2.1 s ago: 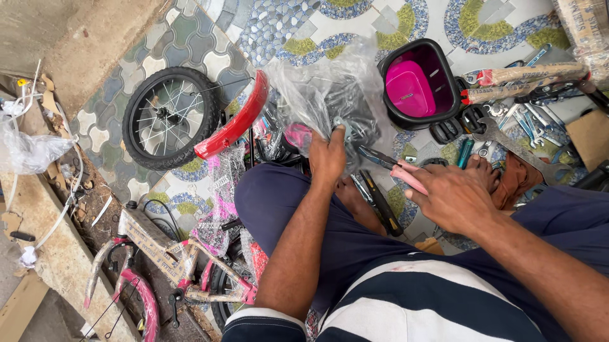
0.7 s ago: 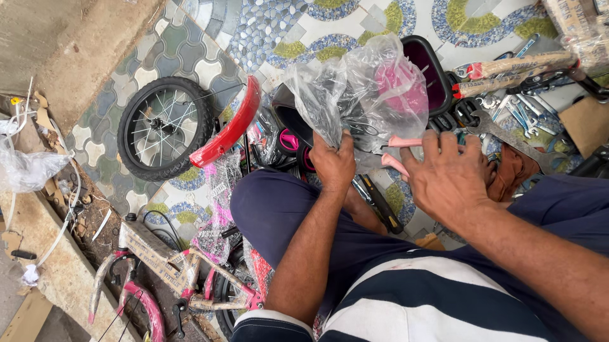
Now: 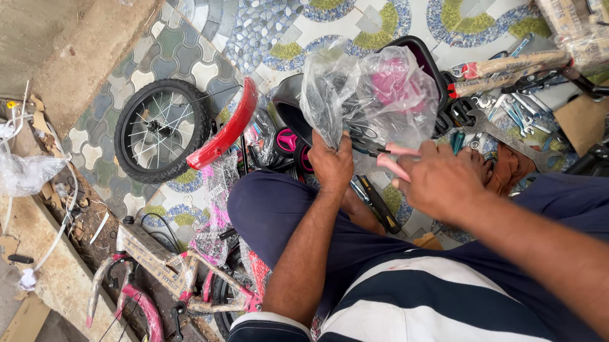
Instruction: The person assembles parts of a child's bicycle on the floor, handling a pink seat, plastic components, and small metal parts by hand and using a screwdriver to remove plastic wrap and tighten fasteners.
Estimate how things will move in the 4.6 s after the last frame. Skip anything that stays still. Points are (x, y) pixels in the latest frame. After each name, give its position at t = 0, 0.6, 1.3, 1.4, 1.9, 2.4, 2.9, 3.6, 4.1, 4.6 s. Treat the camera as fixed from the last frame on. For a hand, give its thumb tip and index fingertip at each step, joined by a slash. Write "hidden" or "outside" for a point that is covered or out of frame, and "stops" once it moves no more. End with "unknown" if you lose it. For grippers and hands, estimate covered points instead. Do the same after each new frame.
black seat in clear plastic wrap: (343, 103) (342, 103) (351, 111) (351, 112) (362, 122) (364, 121) (362, 121) (348, 124) stops
left hand: (345, 132)/(331, 122) (345, 132)/(330, 121) (345, 134)/(330, 125) (345, 133)/(329, 122) (339, 133)/(333, 123) (341, 133)/(331, 122) (344, 138)/(333, 123) (357, 142)/(343, 135) stops
right hand: (396, 185)/(405, 171) (406, 182)/(414, 163) (411, 172)/(410, 148) (401, 186)/(413, 167) (405, 187)/(422, 181) (390, 196)/(400, 194) (412, 188)/(409, 160) (423, 165)/(414, 137) (439, 209)/(439, 168) (416, 192)/(426, 175)

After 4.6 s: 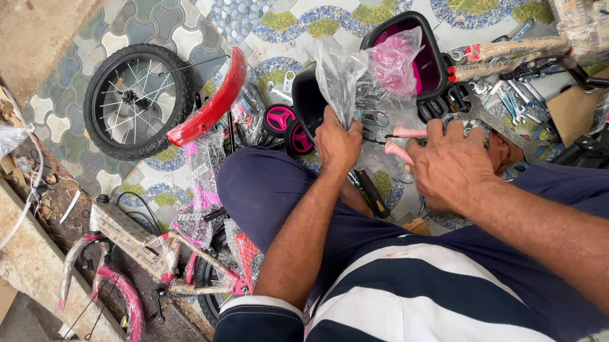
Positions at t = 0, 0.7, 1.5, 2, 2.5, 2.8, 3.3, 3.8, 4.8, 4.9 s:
black seat in clear plastic wrap: (346, 99) (347, 96) (349, 95) (351, 96) (352, 96) (366, 108) (366, 116) (369, 135) (366, 128) (367, 129)
pink-handled pliers: (394, 141) (394, 147) (395, 143) (396, 144) (397, 148) (416, 144) (415, 158) (401, 151) (406, 155) (406, 153)
left hand: (356, 120)/(339, 111) (357, 119)/(342, 112) (356, 117)/(341, 110) (358, 118)/(342, 109) (358, 117)/(340, 110) (351, 115)/(344, 104) (356, 129)/(344, 116) (369, 134)/(360, 122) (375, 138)/(367, 122) (375, 136)/(368, 122)
right hand: (415, 173)/(425, 155) (400, 174)/(407, 147) (414, 172)/(424, 157) (407, 177)/(416, 157) (406, 175)/(407, 151) (427, 181)/(425, 142) (433, 196)/(433, 161) (435, 160)/(427, 132) (424, 193)/(444, 170) (435, 171)/(440, 151)

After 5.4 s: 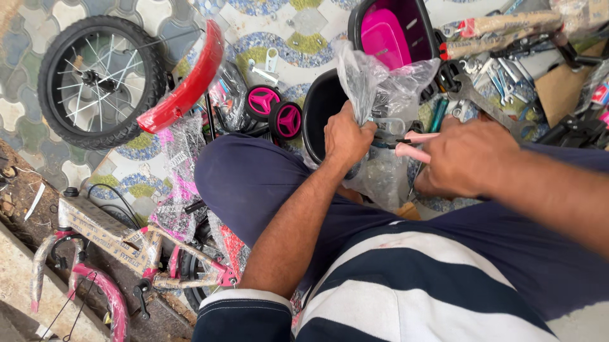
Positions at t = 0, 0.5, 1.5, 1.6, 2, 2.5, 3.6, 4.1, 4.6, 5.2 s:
black seat in clear plastic wrap: (360, 114) (363, 115) (365, 116) (365, 116) (369, 122) (369, 120) (371, 119) (376, 119) (373, 121) (370, 120)
pink-handled pliers: (404, 143) (406, 145) (405, 143) (406, 145) (407, 140) (408, 142) (412, 136) (415, 135) (413, 136) (417, 142)
left hand: (370, 123)/(360, 106) (370, 125)/(364, 105) (371, 125)/(366, 106) (373, 125)/(365, 105) (373, 127)/(366, 110) (375, 126)/(369, 106) stops
right hand: (418, 186)/(438, 159) (421, 185)/(443, 151) (423, 181)/(448, 145) (417, 178)/(421, 146) (425, 159)/(431, 117) (432, 167)/(445, 121) (458, 141)/(439, 103) (461, 129)/(430, 95) (460, 133)/(426, 96) (441, 160)/(451, 117)

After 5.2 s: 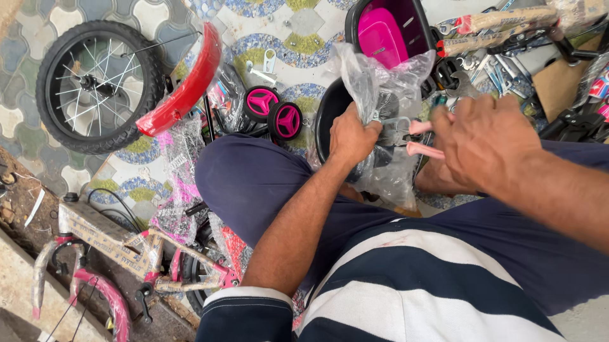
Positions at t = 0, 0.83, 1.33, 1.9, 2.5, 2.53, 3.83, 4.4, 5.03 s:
black seat in clear plastic wrap: (367, 118) (381, 112) (370, 105) (352, 101) (353, 101) (352, 101) (356, 99) (375, 112) (360, 110)
pink-handled pliers: (415, 139) (426, 143) (429, 115) (415, 124) (416, 121) (416, 123) (420, 124) (434, 137) (406, 135)
right hand: (440, 156)/(448, 113) (438, 153)/(464, 126) (459, 144)/(466, 118) (441, 147)/(462, 139) (443, 145)/(455, 128) (443, 148)/(456, 131) (425, 169)/(443, 144) (462, 160)/(464, 140) (447, 137)/(449, 116)

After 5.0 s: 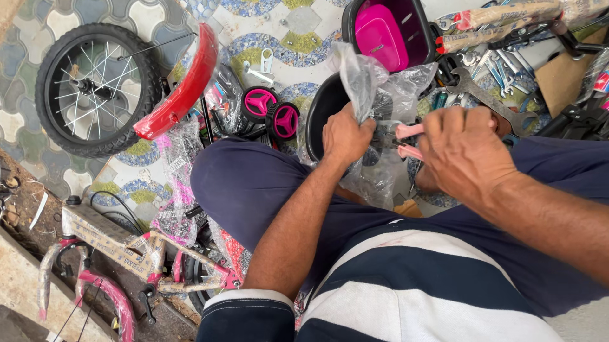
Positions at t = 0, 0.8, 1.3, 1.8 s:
black seat in clear plastic wrap: (360, 114) (343, 96) (402, 88) (395, 119)
pink-handled pliers: (404, 142) (396, 161) (402, 173) (408, 188)
left hand: (371, 122)/(364, 107) (367, 121)/(350, 111) (435, 135)/(437, 123) (355, 89)/(337, 81)
right hand: (447, 142)/(449, 121) (405, 178)/(403, 163) (443, 102)/(458, 79) (439, 105)/(445, 87)

